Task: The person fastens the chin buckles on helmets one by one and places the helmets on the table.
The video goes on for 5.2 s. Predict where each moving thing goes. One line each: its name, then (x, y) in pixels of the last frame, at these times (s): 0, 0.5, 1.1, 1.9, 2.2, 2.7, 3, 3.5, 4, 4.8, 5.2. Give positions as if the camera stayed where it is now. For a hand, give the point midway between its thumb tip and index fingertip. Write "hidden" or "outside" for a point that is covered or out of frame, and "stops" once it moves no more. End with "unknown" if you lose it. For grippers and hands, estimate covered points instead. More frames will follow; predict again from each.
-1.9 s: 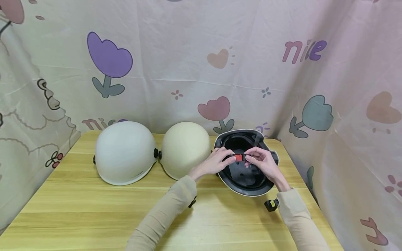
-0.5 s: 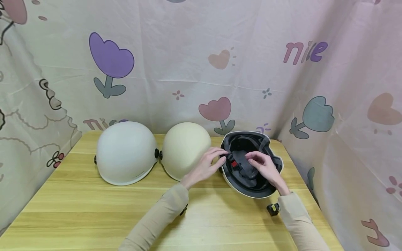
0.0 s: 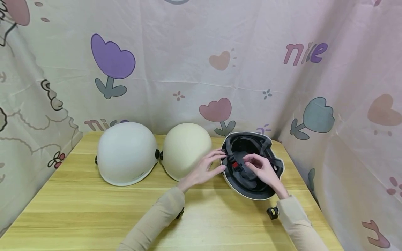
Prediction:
white helmet with black lining: (252, 165) (252, 164) (252, 163) (252, 164) (253, 163) (252, 161) (250, 161) (246, 159) (239, 157) (234, 157) (234, 155)
left hand: (222, 163) (218, 158) (216, 156) (216, 157) (215, 157) (218, 156) (218, 155) (217, 153) (218, 152) (217, 151) (216, 149)
right hand: (242, 162) (238, 163) (229, 163) (224, 164) (222, 164) (227, 161) (226, 160) (227, 158) (233, 153) (235, 152) (242, 148)

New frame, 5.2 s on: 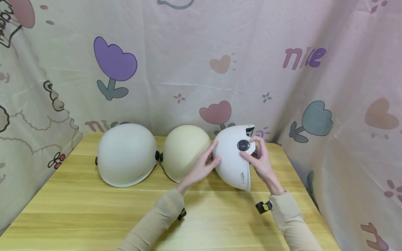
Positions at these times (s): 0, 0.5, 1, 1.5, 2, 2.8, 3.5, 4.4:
white helmet with black lining: (234, 157) (236, 156) (239, 156) (241, 156) (243, 156) (243, 156) (251, 156) (249, 155)
left hand: (216, 150) (216, 149) (220, 149) (223, 150) stops
right hand: (242, 149) (250, 146) (254, 143) (257, 142) (258, 141) (259, 141) (272, 141) (273, 143)

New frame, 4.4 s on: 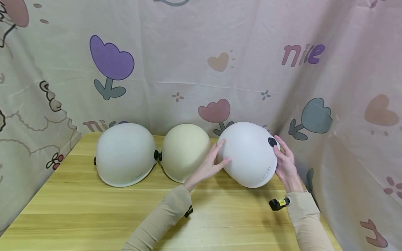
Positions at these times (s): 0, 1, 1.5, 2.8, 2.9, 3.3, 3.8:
white helmet with black lining: (248, 154) (248, 155) (243, 160) stops
left hand: (224, 149) (229, 154) (227, 155) (227, 162) stops
right hand: (272, 141) (270, 147) (262, 152) (261, 162) (261, 162) (262, 159) unknown

